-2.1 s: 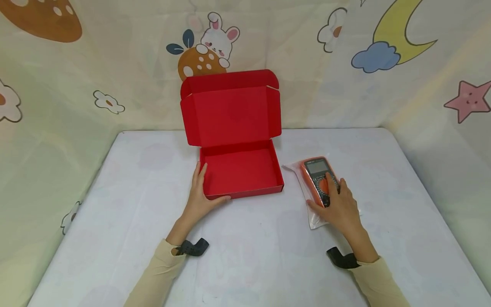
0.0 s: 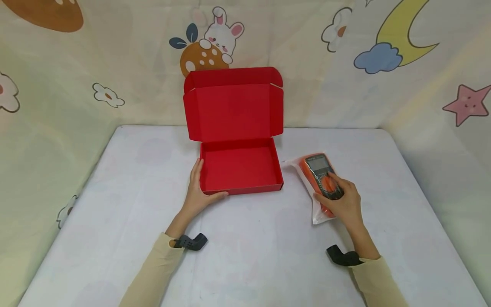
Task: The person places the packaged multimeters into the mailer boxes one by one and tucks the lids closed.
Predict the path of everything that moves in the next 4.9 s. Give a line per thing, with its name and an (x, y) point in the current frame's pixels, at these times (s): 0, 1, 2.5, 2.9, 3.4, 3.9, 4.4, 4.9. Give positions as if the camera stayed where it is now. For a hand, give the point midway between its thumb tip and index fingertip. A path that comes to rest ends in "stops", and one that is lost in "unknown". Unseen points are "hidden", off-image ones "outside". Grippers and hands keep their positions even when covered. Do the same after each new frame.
orange multimeter in plastic bag: (322, 181) (310, 177) (280, 169) (274, 168) (268, 166) (262, 165) (248, 165) (239, 165)
right hand: (326, 184) (313, 182) (287, 174) (281, 171) (276, 170) (269, 169) (255, 171) (246, 171)

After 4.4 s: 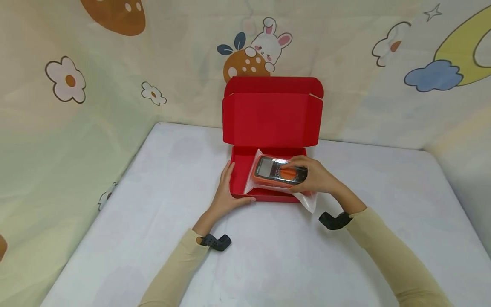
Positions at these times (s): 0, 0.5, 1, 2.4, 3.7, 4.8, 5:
orange multimeter in plastic bag: (281, 173) (272, 172) (269, 172) (265, 170) (266, 171) (271, 171) (271, 171)
left hand: (245, 179) (245, 179) (245, 179) (245, 179) (245, 179) (235, 144) (236, 144)
right hand: (287, 180) (278, 178) (274, 176) (272, 172) (272, 173) (318, 136) (318, 138)

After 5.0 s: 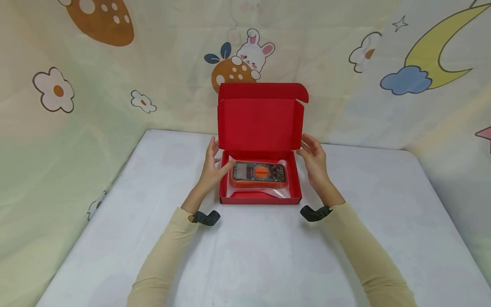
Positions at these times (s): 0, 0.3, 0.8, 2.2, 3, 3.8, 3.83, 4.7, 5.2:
red cardboard mailer box: (259, 150) (260, 150) (261, 152) (260, 160) (261, 160) (262, 163) (262, 163) (261, 172) (260, 175)
left hand: (225, 148) (229, 152) (230, 157) (228, 170) (218, 144) (215, 152) (216, 153) (217, 174) (217, 187)
right hand: (303, 141) (300, 144) (301, 149) (304, 162) (325, 141) (318, 152) (318, 152) (315, 176) (314, 190)

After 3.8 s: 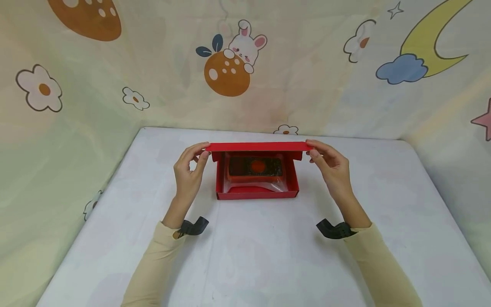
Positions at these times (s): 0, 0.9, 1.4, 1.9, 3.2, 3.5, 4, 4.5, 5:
red cardboard mailer box: (257, 159) (256, 167) (256, 171) (255, 172) (256, 175) stops
left hand: (210, 149) (211, 170) (212, 184) (212, 195) (215, 208) (216, 209) (219, 210) (219, 207) (219, 205)
right hand: (313, 146) (311, 170) (310, 183) (309, 196) (307, 205) (306, 205) (305, 205) (302, 208) (300, 206)

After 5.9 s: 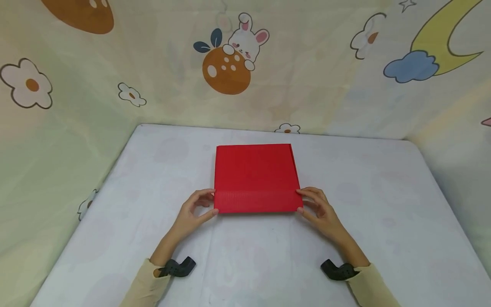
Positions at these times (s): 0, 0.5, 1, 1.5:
left hand: (217, 203) (226, 195) stops
right hand: (301, 203) (290, 194) stops

